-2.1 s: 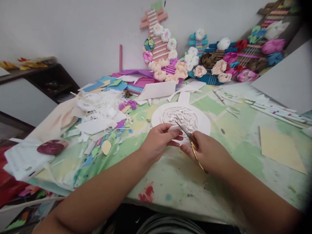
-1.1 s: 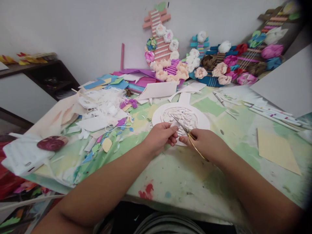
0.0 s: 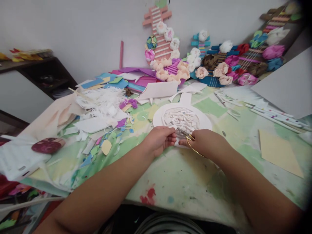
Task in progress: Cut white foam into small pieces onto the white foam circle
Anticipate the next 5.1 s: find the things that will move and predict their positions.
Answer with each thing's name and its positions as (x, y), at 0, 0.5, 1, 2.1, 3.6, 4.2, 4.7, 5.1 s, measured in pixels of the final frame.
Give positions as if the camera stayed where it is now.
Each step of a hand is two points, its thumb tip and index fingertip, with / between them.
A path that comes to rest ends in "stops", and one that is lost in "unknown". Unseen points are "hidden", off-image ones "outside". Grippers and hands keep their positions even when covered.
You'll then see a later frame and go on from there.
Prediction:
gold-handled scissors: (187, 136) (194, 134) (191, 140) (191, 138) (189, 136) (195, 144) stops
small white foam strip: (175, 130) (173, 123) (178, 130) (183, 130) (178, 127) (178, 129) (176, 125) (179, 129)
left hand: (177, 130)/(175, 134) (175, 125)/(176, 126) (182, 131)/(179, 140) (185, 130)/(182, 135) (181, 128)/(181, 128) (182, 130)/(177, 130) (179, 126)/(175, 128) (182, 131)/(178, 132)
right hand: (180, 141)/(194, 146) (187, 140)/(199, 144) (182, 147)/(193, 150) (184, 142)/(195, 150) (182, 142)/(192, 143) (188, 149)/(198, 156) (188, 146)/(200, 157) (187, 148)/(200, 158)

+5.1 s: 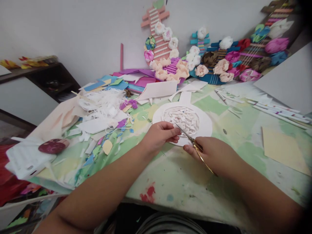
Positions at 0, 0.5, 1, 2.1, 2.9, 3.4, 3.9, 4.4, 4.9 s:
small white foam strip: (176, 127) (179, 133) (181, 135) (182, 136) (181, 134) (179, 132) (177, 129) (181, 132) (186, 136)
left hand: (180, 130)/(176, 131) (185, 137)/(185, 137) (186, 140)/(186, 141) (186, 138)/(185, 140) (185, 136)/(183, 138) (182, 134)/(180, 136) (177, 127)/(177, 128) (183, 132)/(185, 134) (187, 139)/(187, 143)
right hand: (186, 146)/(200, 156) (184, 150)/(193, 151) (185, 150)/(199, 153) (184, 146)/(198, 153) (184, 146)/(200, 155) (185, 145)/(200, 152) (185, 143)/(197, 145) (186, 143)/(199, 146) (186, 143)/(198, 148)

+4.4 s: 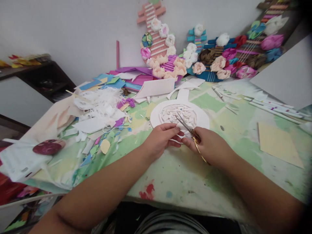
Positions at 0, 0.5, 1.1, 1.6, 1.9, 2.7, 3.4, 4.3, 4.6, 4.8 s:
gold-handled scissors: (193, 134) (193, 136) (192, 134) (191, 135) (190, 135) (190, 137) (192, 142) (191, 139) (190, 131) (189, 131)
left hand: (181, 129)/(183, 131) (185, 136)/(186, 140) (182, 129)/(183, 136) (179, 126)/(182, 132) (179, 126)/(181, 129) (181, 135)/(183, 135) (182, 134)/(181, 140) (181, 129)/(181, 134) (178, 127)/(177, 131) (177, 127)/(176, 131)
right hand: (184, 140)/(197, 143) (184, 140)/(196, 145) (183, 140)/(195, 143) (183, 142)/(196, 146) (184, 141)/(197, 147) (183, 146)/(193, 145) (184, 147)/(200, 155) (183, 144)/(196, 150) (181, 131)/(197, 146) (181, 128)/(195, 144)

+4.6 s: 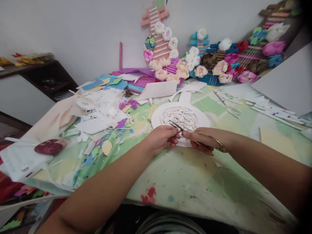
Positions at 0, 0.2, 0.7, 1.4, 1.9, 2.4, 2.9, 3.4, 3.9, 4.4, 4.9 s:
gold-handled scissors: (193, 135) (192, 135) (201, 126) (197, 139) (193, 142) (193, 141) (188, 135) (187, 133) (202, 121) (196, 111) (203, 115)
left hand: (181, 130)/(180, 134) (180, 130)/(179, 134) (181, 137)/(184, 132) (179, 127)/(176, 126) (184, 131)/(185, 133) (185, 132)/(184, 135) (178, 127)/(177, 128) (175, 127)/(173, 127) (184, 135)/(183, 138) (152, 120)/(152, 121) (159, 133)/(157, 136)
right hand: (184, 134)/(199, 150) (184, 131)/(198, 148) (202, 124)/(201, 144) (187, 146)/(196, 150) (184, 148)/(196, 152) (184, 149)/(196, 152) (180, 137)/(193, 146) (178, 136)/(193, 143) (185, 134)/(188, 134) (190, 120)/(195, 123) (196, 117)/(197, 124)

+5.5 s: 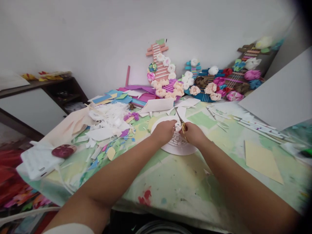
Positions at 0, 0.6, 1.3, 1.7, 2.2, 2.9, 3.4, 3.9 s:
gold-handled scissors: (182, 124) (215, 130) (198, 140) (206, 137) (203, 138) (202, 138) stops
left hand: (175, 128)/(177, 122) (146, 115)/(147, 115) (150, 121)/(149, 123) (175, 128)/(173, 129) (151, 130)/(150, 130) (162, 126)/(161, 123) (174, 125)/(177, 118) (151, 130)/(152, 131)
right hand: (182, 131)/(183, 131) (205, 138)/(207, 140) (197, 147)/(198, 149) (200, 142)/(202, 146) (196, 143)/(201, 149) (195, 142)/(199, 148) (196, 142)/(203, 150) (195, 143)/(203, 151)

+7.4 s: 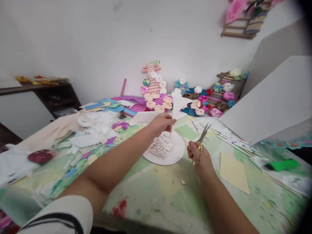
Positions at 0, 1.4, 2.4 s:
gold-handled scissors: (200, 142) (190, 144) (196, 140)
large white foam offcut with curved tail: (179, 104) (143, 121) (183, 130)
left hand: (177, 120)/(175, 121) (145, 124)/(144, 125) (183, 131)/(180, 132)
right hand: (190, 142)/(190, 148) (185, 147)/(182, 153) (192, 143)/(189, 153)

